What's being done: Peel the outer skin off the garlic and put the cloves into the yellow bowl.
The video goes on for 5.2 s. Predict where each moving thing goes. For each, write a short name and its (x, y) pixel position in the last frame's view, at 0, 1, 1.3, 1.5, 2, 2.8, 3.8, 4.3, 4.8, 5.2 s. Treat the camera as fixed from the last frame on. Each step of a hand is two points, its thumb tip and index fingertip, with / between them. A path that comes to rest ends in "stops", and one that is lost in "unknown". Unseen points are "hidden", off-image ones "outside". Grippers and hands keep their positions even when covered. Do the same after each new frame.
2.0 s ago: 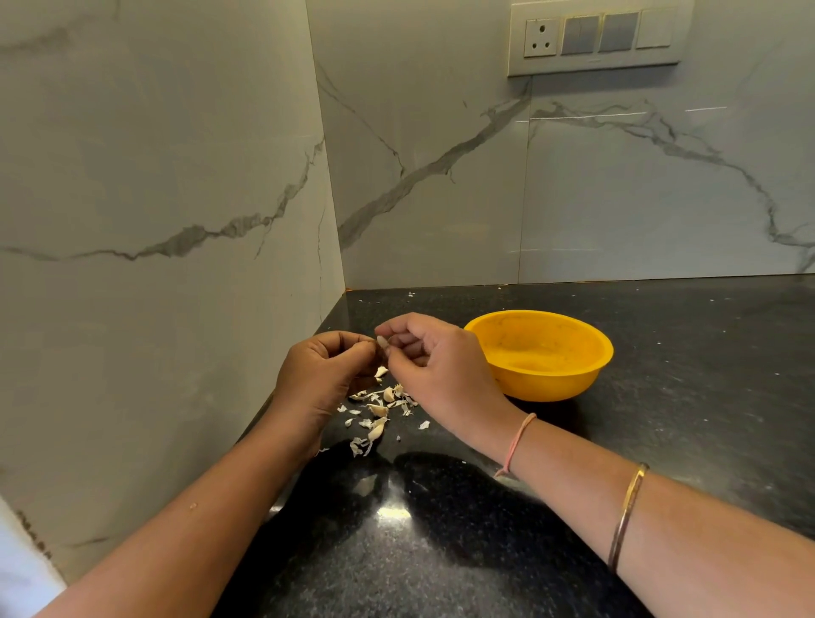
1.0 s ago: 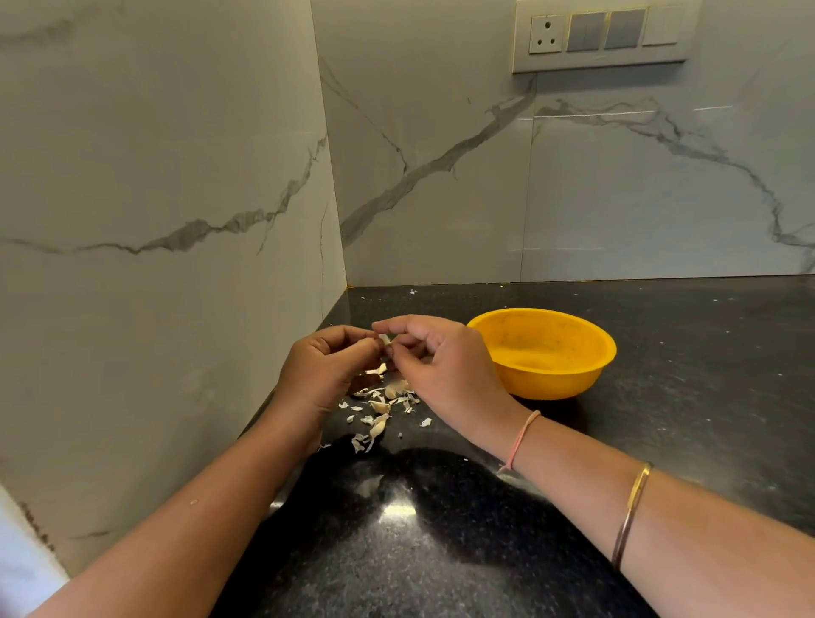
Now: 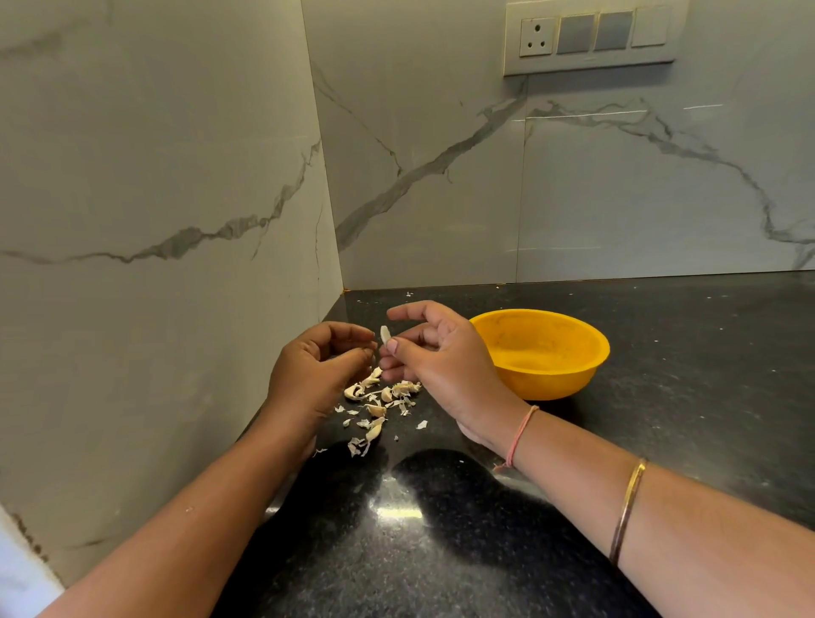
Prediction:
small garlic clove: (385, 335) (385, 340) (381, 344) (380, 347) (378, 351) (380, 351) (381, 340) (382, 344) (378, 350) (380, 343)
left hand: (369, 351)/(373, 336) (358, 330)/(373, 340) (378, 340)/(379, 340) (376, 346)/(379, 345) (372, 351)/(378, 351) (380, 350)/(382, 351) (368, 334)/(378, 340) (382, 341)/(384, 342) (375, 347)/(381, 349) (371, 344)/(377, 348)
right hand: (388, 344)/(386, 315) (388, 346)/(384, 325) (383, 350)/(376, 338) (385, 352)/(376, 344) (382, 356)/(373, 345) (387, 355)/(377, 348) (385, 349)/(371, 329) stops

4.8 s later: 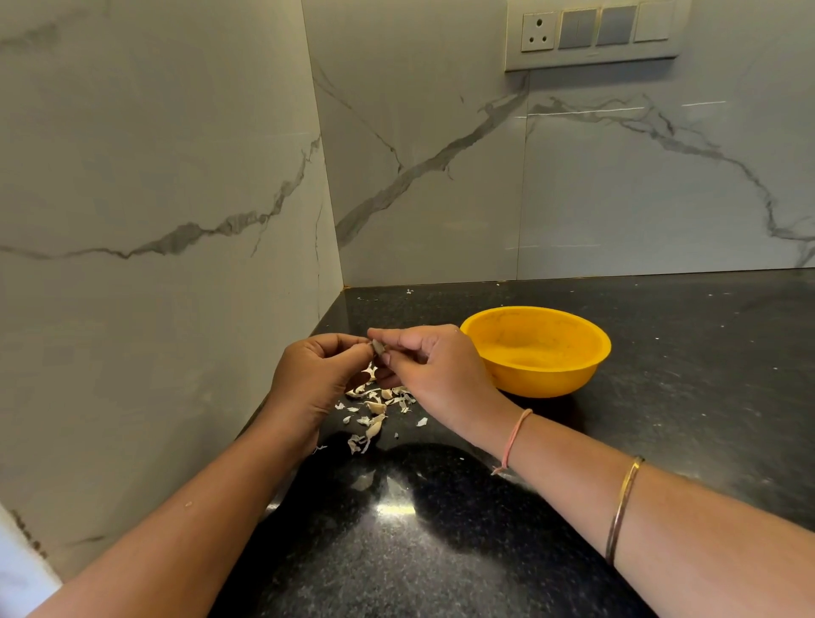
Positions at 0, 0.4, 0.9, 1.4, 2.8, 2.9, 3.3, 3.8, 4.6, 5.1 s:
small garlic clove: (378, 347) (380, 340) (383, 337) (388, 338) (389, 337) (384, 332) (381, 329) (381, 332) (378, 343) (379, 342)
left hand: (376, 344)/(381, 346) (371, 341)/(377, 345) (354, 332)/(366, 342) (382, 343)/(385, 339) (379, 341)/(389, 339) (378, 340)/(386, 331) (374, 331)/(382, 322) (377, 336)/(382, 322) (377, 348)/(384, 333) (377, 346)/(380, 324)
right hand: (387, 352)/(369, 326) (385, 353)/(367, 323) (381, 351)/(373, 333) (388, 334)/(387, 334) (393, 334)/(390, 335) (393, 332)/(387, 329) (390, 335)/(388, 329) (383, 339)/(381, 330) (381, 351)/(386, 357) (382, 347)/(384, 349)

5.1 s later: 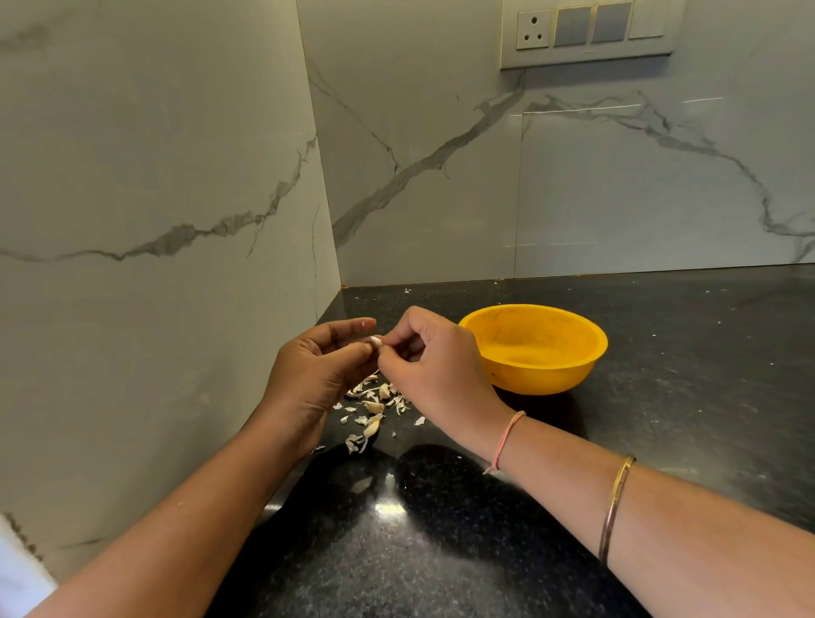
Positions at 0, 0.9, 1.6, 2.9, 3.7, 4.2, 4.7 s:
left hand: (374, 346)/(377, 324) (373, 345)/(369, 324) (366, 335)/(378, 337) (370, 347)/(378, 343) stops

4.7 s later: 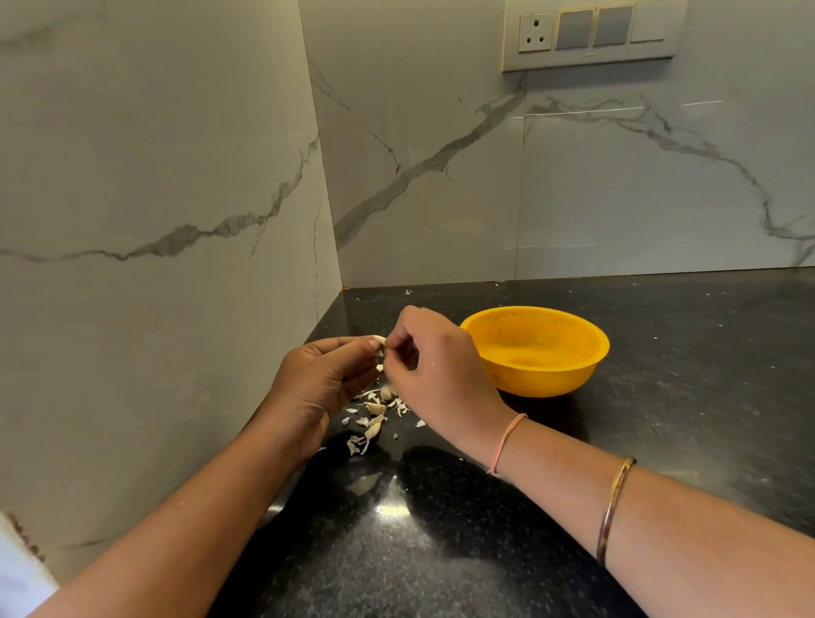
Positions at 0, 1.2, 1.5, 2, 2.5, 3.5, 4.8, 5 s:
left hand: (379, 343)/(385, 342) (377, 350)/(383, 346) (374, 347)/(381, 343) (375, 346)/(383, 342) (365, 328)/(366, 349) (370, 343)/(375, 344) (370, 343)/(379, 343) (372, 322)/(373, 337)
right hand: (386, 347)/(389, 349) (376, 356)/(386, 363) (381, 348)/(381, 340) (380, 347)/(375, 339) (390, 335)/(377, 344) (382, 344)/(375, 343) (389, 337)/(376, 341) (385, 341)/(376, 349)

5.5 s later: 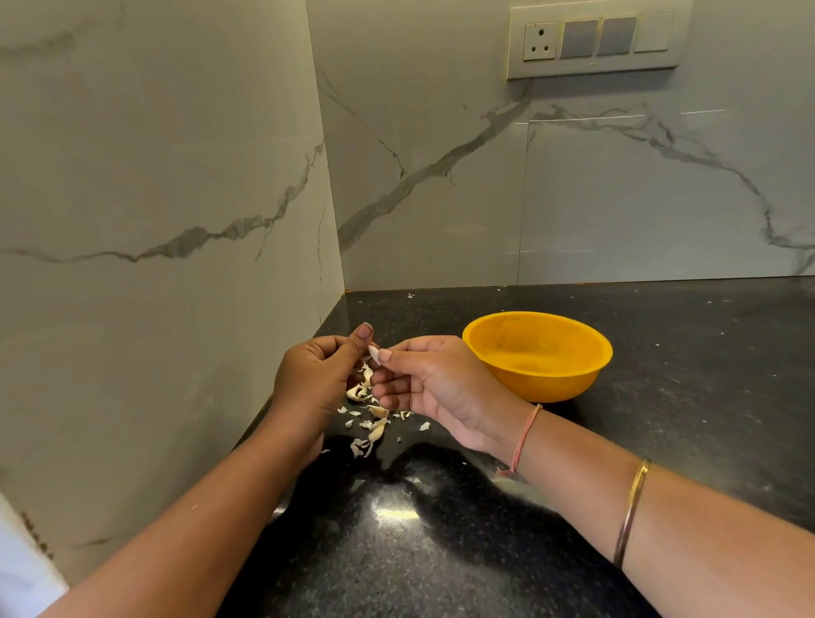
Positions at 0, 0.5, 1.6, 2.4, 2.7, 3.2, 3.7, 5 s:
small garlic clove: (376, 354) (395, 318) hidden hidden hidden hidden hidden hidden
small garlic clove: hidden hidden hidden (376, 360) (380, 361) (382, 347) (383, 340) (374, 349)
left hand: (378, 320)/(384, 351) (360, 339)/(354, 335) (328, 352)/(352, 346) (378, 365)/(372, 348) (387, 370)/(385, 348) (384, 359)/(382, 343) (376, 342)/(384, 341) (372, 350)/(375, 356)
right hand: (375, 359)/(370, 368) (402, 321)/(398, 327) (395, 349)/(383, 343) (382, 348)/(377, 341) (386, 353)/(371, 345) (380, 347)/(375, 339) (384, 343)/(383, 336) (380, 349)/(369, 342)

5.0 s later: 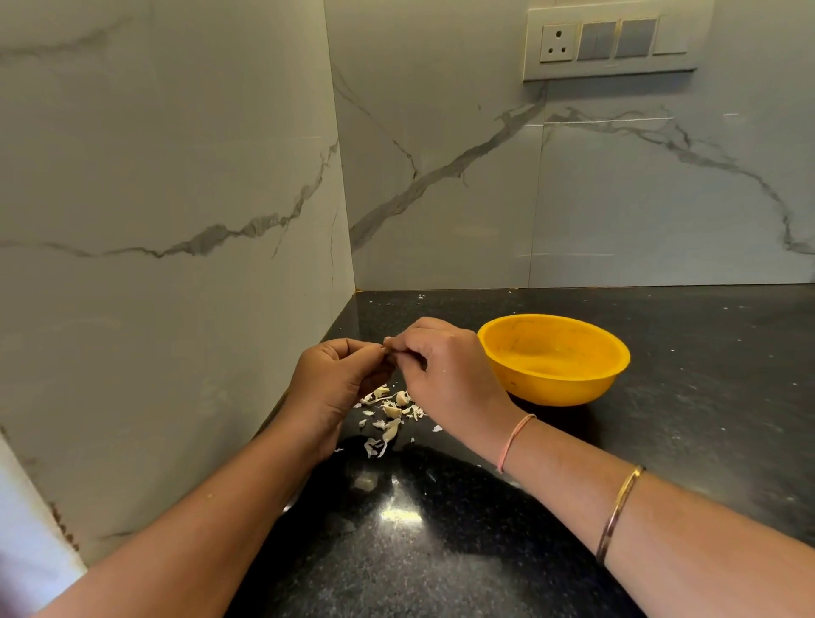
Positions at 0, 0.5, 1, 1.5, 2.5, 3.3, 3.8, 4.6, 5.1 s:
small garlic clove: (388, 349) (385, 356) (390, 346) (397, 350) (390, 356) (391, 342) (392, 345) (388, 348) (404, 321)
left hand: (387, 350)/(390, 356) (383, 353)/(381, 359) (379, 332)/(387, 346) (392, 350)/(398, 349) (387, 354)/(386, 364) (385, 341)/(392, 342) (387, 345)/(392, 345) (384, 351)/(387, 359) (385, 352)/(390, 359)
right hand: (394, 349)/(383, 342) (391, 338)/(389, 329) (398, 349)/(401, 343) (406, 352)/(404, 351) (389, 354)/(385, 347) (396, 345)/(390, 337) (397, 343)/(391, 342) (394, 346)/(381, 326) (403, 331)/(398, 317)

